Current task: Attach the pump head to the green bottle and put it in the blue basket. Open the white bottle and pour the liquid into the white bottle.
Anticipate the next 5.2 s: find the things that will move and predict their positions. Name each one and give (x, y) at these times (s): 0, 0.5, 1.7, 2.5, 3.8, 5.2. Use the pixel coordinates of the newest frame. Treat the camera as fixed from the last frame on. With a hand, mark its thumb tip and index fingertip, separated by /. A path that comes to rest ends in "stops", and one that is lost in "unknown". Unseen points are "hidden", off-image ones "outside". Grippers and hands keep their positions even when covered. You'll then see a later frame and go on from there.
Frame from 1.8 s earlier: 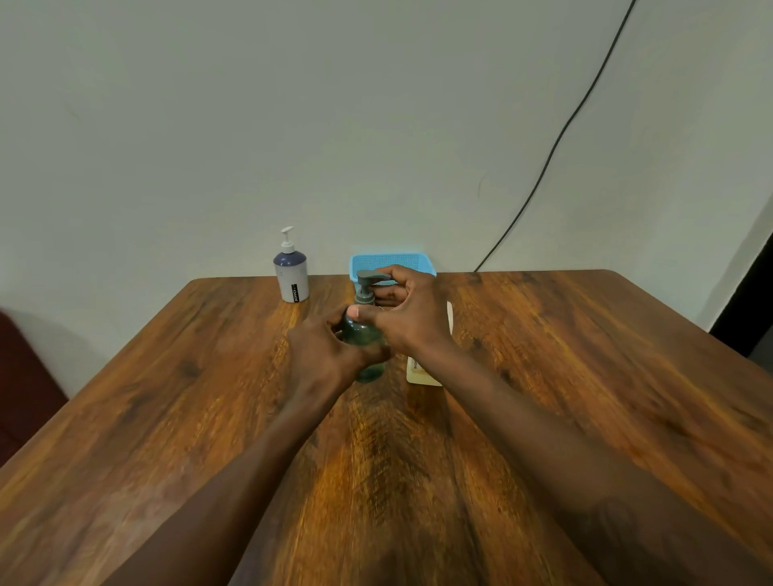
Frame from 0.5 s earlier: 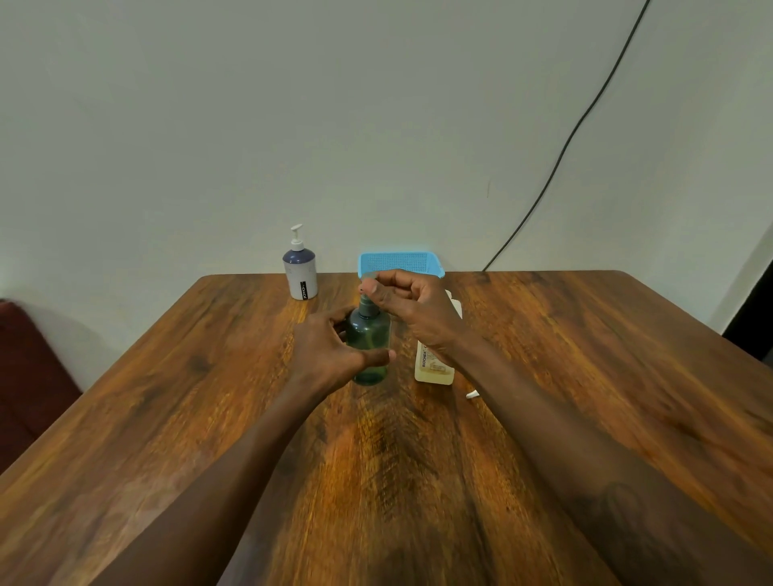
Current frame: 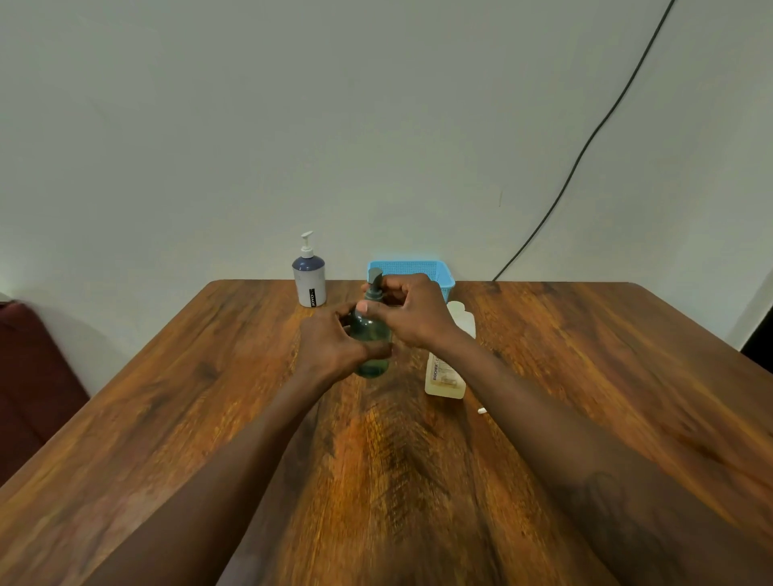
green bottle: (371, 340) (383, 266) (391, 265) (387, 276) stops
dark green pump head: (374, 285) (386, 217) (391, 236) (388, 250) stops
white bottle with purple top: (309, 282) (309, 282) (309, 282) (309, 282) (376, 298) (377, 393)
small white pump head: (306, 244) (306, 244) (306, 244) (306, 244) (386, 242) (392, 321)
left hand: (392, 345)/(372, 311) (401, 267)/(378, 236) (390, 261)/(383, 253) (331, 252)/(294, 245) (398, 286)/(381, 270) (392, 385)/(392, 347)
right hand: (360, 305)/(366, 288) (375, 238)/(384, 226) (383, 258)/(394, 253) (383, 243)/(387, 224) (372, 258)/(393, 263) (388, 347)/(381, 321)

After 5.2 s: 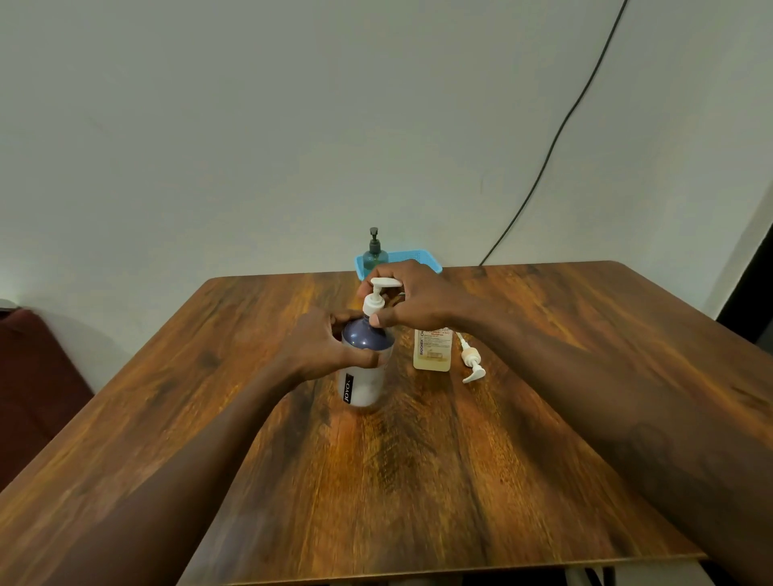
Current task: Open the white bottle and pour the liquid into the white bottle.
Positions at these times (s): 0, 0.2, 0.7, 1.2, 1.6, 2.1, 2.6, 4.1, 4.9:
white bottle with purple top: (364, 361) (352, 365) (331, 353) (344, 348) (360, 349) (377, 341) (374, 341) (371, 350) (368, 353)
small white pump head: (376, 297) (379, 270) (403, 257) (407, 365) (413, 386) stops
large translucent white bottle: (432, 344) (432, 344) (432, 344) (432, 344) (432, 344) (433, 328) (432, 298) (433, 288) (430, 286)
left hand: (377, 355)/(376, 321) (364, 358)/(358, 325) (346, 343)/(327, 320) (360, 342)/(339, 318) (380, 345)/(356, 314) (398, 335)/(371, 301) (397, 331)/(376, 299) (398, 340)/(374, 307) (399, 341)/(376, 314)
right hand: (372, 321)/(365, 298) (374, 290)/(369, 262) (395, 275)/(396, 256) (397, 371)/(407, 361) (401, 369)/(417, 368) (420, 323)/(447, 290) (414, 312)/(437, 266) (423, 311)/(410, 267) (421, 311)/(402, 270)

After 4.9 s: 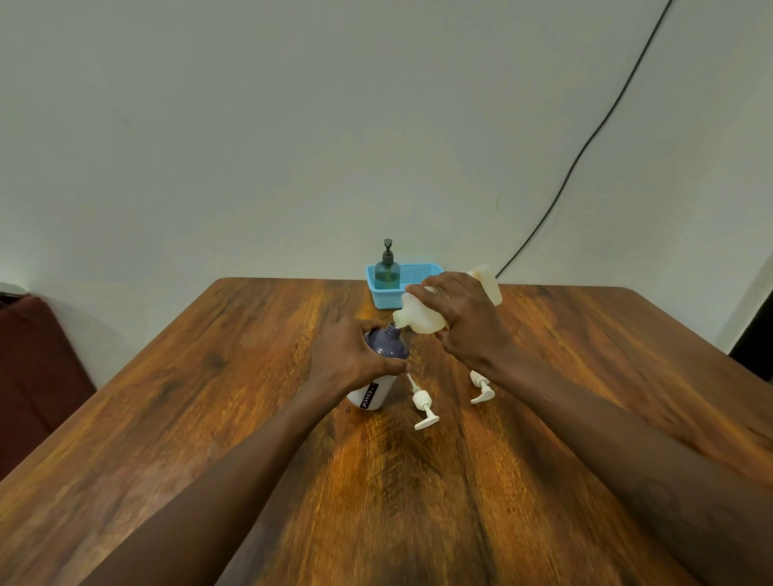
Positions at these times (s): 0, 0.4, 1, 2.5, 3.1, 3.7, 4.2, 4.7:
large translucent white bottle: (444, 302) (444, 301) (444, 298) (444, 292) (445, 290) (443, 287) (436, 312) (451, 333)
right hand: (434, 327)/(418, 285) (432, 328)/(415, 286) (431, 327)/(412, 285) (430, 323)/(413, 281) (433, 322)/(413, 282) (439, 318)/(408, 286) (422, 334)/(424, 284) (433, 335)/(457, 298)

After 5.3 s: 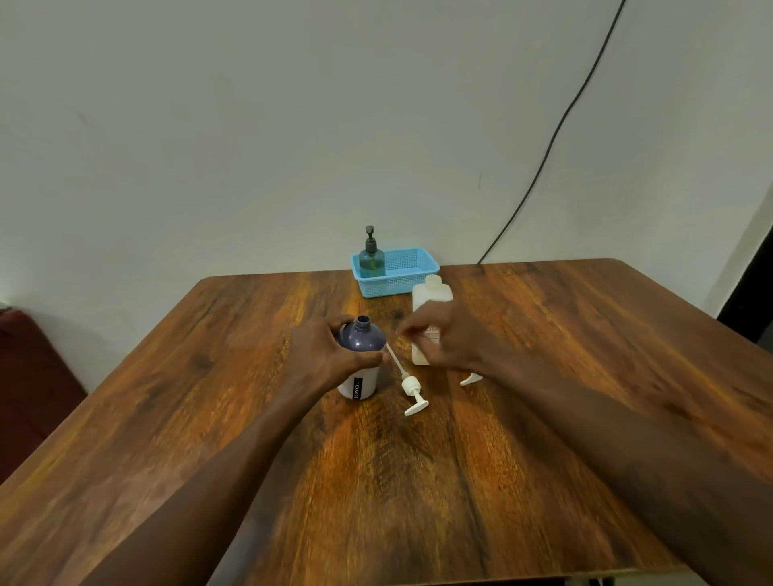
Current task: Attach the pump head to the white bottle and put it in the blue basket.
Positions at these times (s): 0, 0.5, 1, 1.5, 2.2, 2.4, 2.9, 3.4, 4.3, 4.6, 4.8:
white bottle with purple top: (360, 359) (345, 362) (344, 361) (346, 354) (363, 347) (365, 336) (364, 329) (366, 328) (358, 315) (348, 311) (349, 313)
small white pump head: (411, 387) (390, 369) (377, 253) (367, 254) (374, 282) (372, 271) (369, 273) (373, 273) (361, 256) (350, 249) (351, 247)
left hand: (380, 353)/(362, 324) (367, 358)/(346, 326) (369, 354)/(345, 321) (372, 343)/(347, 310) (391, 331)/(374, 304) (395, 321)/(374, 292) (394, 317)/(374, 283) (393, 319)/(377, 282) (385, 296)/(364, 278) (372, 291)/(354, 280) (369, 287)/(353, 285)
right hand: (413, 337)/(400, 325) (404, 364)/(382, 353) (375, 267)/(373, 241) (366, 270)/(361, 246) (350, 299)/(389, 297) (361, 280)/(369, 255) (361, 291)/(368, 242) (366, 289)/(368, 254) (347, 272)/(373, 244) (337, 263)/(360, 237) (343, 258)/(357, 226)

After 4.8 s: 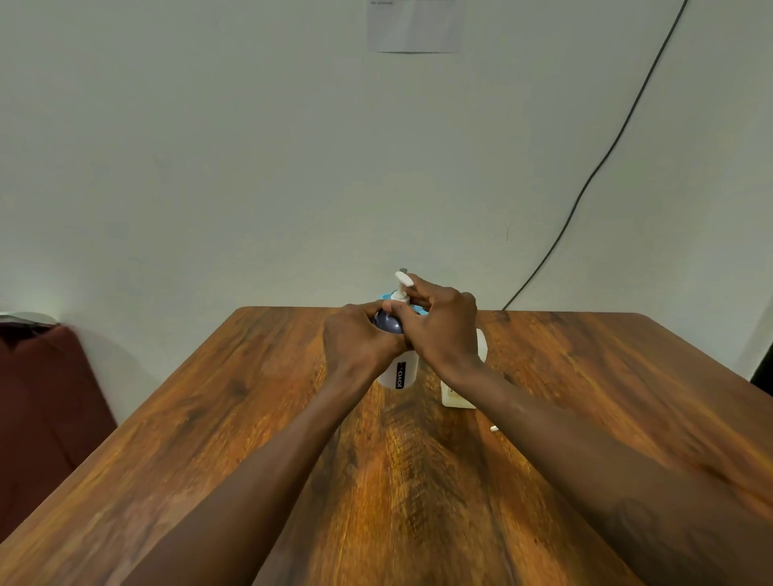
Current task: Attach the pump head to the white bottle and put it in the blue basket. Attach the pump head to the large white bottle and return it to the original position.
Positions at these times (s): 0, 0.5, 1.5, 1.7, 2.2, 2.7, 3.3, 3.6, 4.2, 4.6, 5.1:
white bottle with purple top: (396, 349) (408, 332) (434, 284) (434, 290) stops
small white pump head: (401, 289) (415, 278) (443, 247) (443, 253) (438, 268) stops
large translucent white bottle: (461, 375) (461, 375) (461, 375) (461, 375) (461, 375) (461, 375) (461, 375) (461, 375) (453, 364) (438, 367) (414, 358)
long white pump head: (494, 428) (494, 428) (494, 428) (494, 428) (494, 428) (494, 428) (494, 428) (494, 428) (494, 428) (486, 403) (466, 330)
left hand: (414, 327)/(398, 323) (432, 314)/(413, 293) (414, 311)/(409, 311) (417, 313)/(408, 314) (410, 311)/(404, 310) (412, 310)/(405, 309) (440, 293)/(432, 306) (463, 321)/(455, 313) (475, 362)/(447, 324) (462, 366)/(436, 327) (441, 353)/(406, 317)
right hand: (392, 299)/(405, 271) (408, 291)/(411, 279) (437, 257)/(441, 256) (436, 261)/(440, 259) (433, 278)/(435, 278) (426, 283)/(435, 274) (449, 297)/(457, 287) (461, 314)/(464, 306) (500, 382)/(488, 381) (498, 408)/(477, 401) (467, 329)/(457, 314)

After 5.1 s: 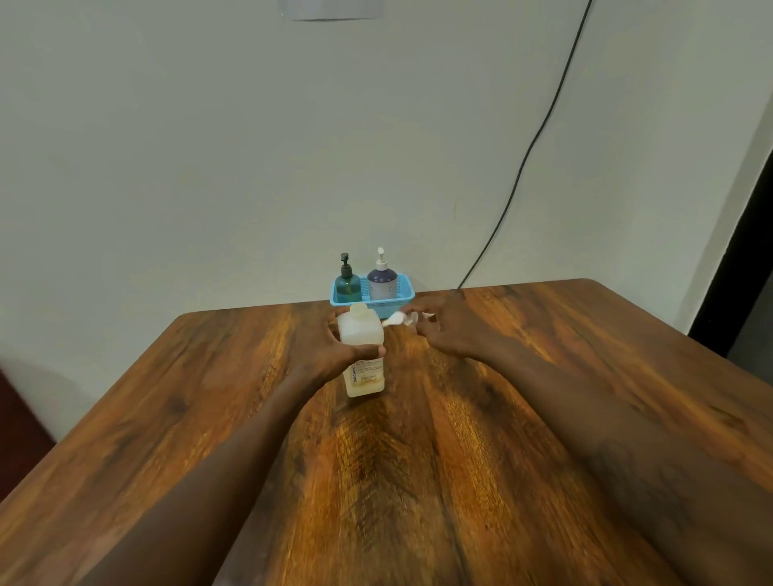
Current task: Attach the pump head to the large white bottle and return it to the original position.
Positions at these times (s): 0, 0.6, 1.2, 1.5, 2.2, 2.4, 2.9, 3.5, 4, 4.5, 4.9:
large translucent white bottle: (362, 352) (349, 360) (367, 323) (372, 327) (382, 333) (381, 341) (381, 331) (380, 329) (384, 330) stops
long white pump head: (411, 319) (395, 213) (368, 249) (374, 253) (381, 259) (382, 269) (389, 258) (381, 257) (392, 257) (388, 257) (381, 255)
left hand: (383, 347)/(347, 311) (377, 354)/(341, 315) (390, 307)/(353, 271) (398, 303)/(365, 269) (400, 308)/(375, 281) (401, 315)/(376, 292) (412, 306)/(375, 279) (405, 301)/(372, 278) (412, 305)/(377, 277) stops
right hand: (410, 318)/(400, 303) (396, 212)/(395, 198) (371, 256)/(360, 247) (363, 273)/(381, 256) (381, 265)/(370, 257) (384, 275)/(372, 268) (365, 275)/(395, 271) (375, 263)/(369, 262) (371, 262)/(385, 266) (364, 268)/(392, 264) (378, 272)/(394, 266)

